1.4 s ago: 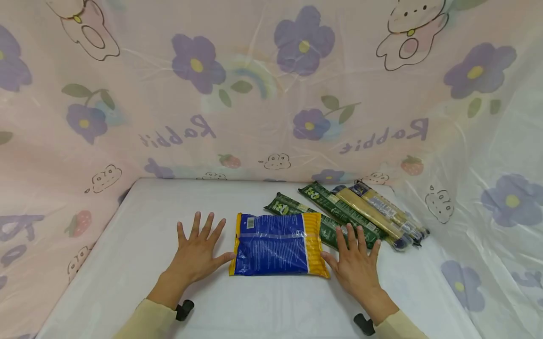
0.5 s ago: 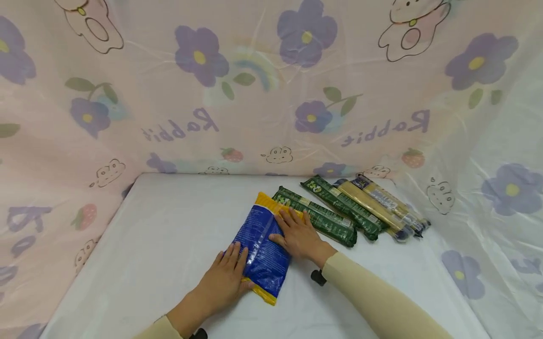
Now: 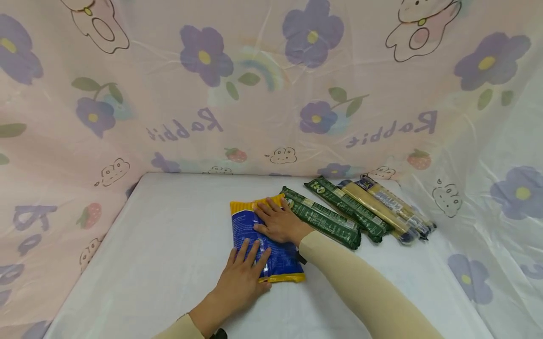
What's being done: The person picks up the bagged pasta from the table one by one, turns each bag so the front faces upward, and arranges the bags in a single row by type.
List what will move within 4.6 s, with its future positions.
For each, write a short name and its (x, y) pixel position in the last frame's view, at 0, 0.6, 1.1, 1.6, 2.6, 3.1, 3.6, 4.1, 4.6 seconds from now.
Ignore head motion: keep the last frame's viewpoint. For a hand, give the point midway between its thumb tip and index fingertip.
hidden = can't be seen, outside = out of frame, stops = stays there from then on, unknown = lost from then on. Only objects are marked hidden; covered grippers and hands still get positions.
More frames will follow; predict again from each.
blue and yellow orecchiette bag: (265, 239) (265, 243) (263, 245) (264, 246) (273, 232) (277, 231) (277, 232) (275, 232) (271, 233)
left hand: (271, 269) (266, 227) (285, 200) (281, 199) (271, 177) (267, 177) (273, 179) (269, 180) (260, 184)
right hand: (257, 218) (296, 251) (302, 275) (301, 274) (295, 264) (292, 261) (291, 263) (285, 263) (270, 268)

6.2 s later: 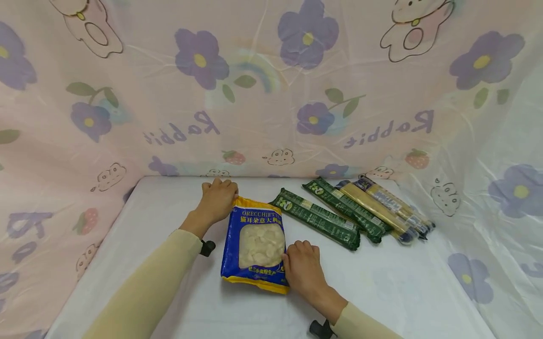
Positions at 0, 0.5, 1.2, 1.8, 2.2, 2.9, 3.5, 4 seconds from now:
blue and yellow orecchiette bag: (256, 244) (247, 253) (248, 254) (247, 253) (232, 247) (205, 237) (180, 231) hidden
left hand: (238, 197) (229, 210) (239, 226) (284, 252) unknown
right hand: (287, 261) (278, 268) (303, 247) (330, 223) stops

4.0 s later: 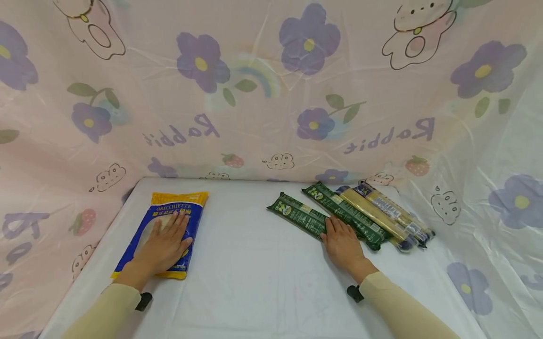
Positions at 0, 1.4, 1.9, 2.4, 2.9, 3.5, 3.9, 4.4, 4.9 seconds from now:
green and red spaghetti bag: (313, 220) (312, 221) (304, 228) (279, 245) (279, 248) (279, 250) (281, 244) (282, 238) (295, 222)
right hand: (329, 228) (324, 232) (307, 243) (272, 278) (294, 288) (295, 291) (299, 289) (300, 286) (305, 270)

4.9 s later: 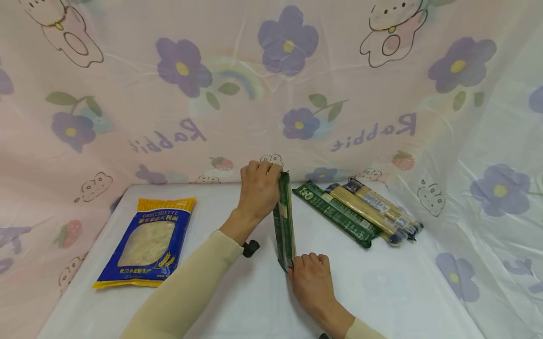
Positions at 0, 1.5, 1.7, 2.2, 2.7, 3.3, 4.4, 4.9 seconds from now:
green and red spaghetti bag: (284, 222) (281, 226) (281, 226) (278, 225) (274, 229) (273, 228) (242, 238) (241, 242)
left hand: (282, 171) (278, 176) (277, 176) (263, 178) (264, 180) (255, 184) (236, 190) (238, 193)
right hand: (297, 269) (293, 255) (292, 255) (297, 253) (295, 256) (295, 263) (257, 271) (254, 272)

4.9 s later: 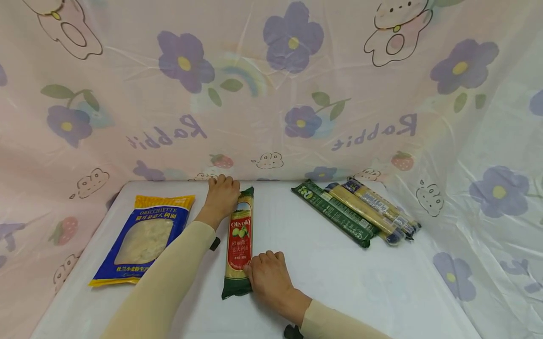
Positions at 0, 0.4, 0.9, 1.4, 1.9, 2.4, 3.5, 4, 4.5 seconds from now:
green and red spaghetti bag: (240, 241) (242, 244) (241, 244) (231, 243) (213, 243) stops
green and red spaghetti bag: (335, 212) (335, 212) (335, 212) (335, 211) (336, 211) (328, 215) (271, 250) (274, 256) (275, 255)
left hand: (238, 191) (242, 207) (261, 237) (246, 241) (228, 240) (225, 240) (270, 233) (268, 215) (265, 208)
right hand: (254, 271) (295, 240) (338, 216) unknown

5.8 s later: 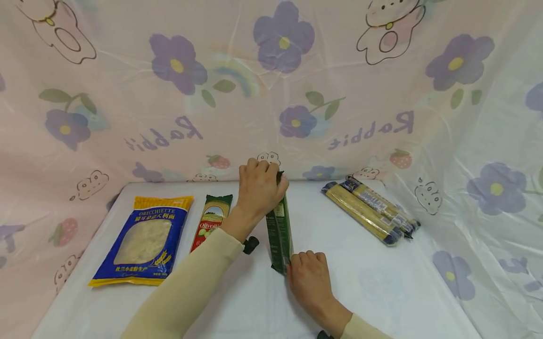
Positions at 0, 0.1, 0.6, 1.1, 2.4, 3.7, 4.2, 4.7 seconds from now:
green and red spaghetti bag: (279, 226) (279, 225) (285, 220) (281, 224) (266, 229) (252, 244) stops
left hand: (281, 173) (284, 173) (287, 173) (282, 175) (251, 183) (249, 193) (263, 226) (265, 239)
right hand: (294, 267) (293, 268) (288, 269) (275, 270) (286, 258) (266, 271) (283, 256) (352, 215)

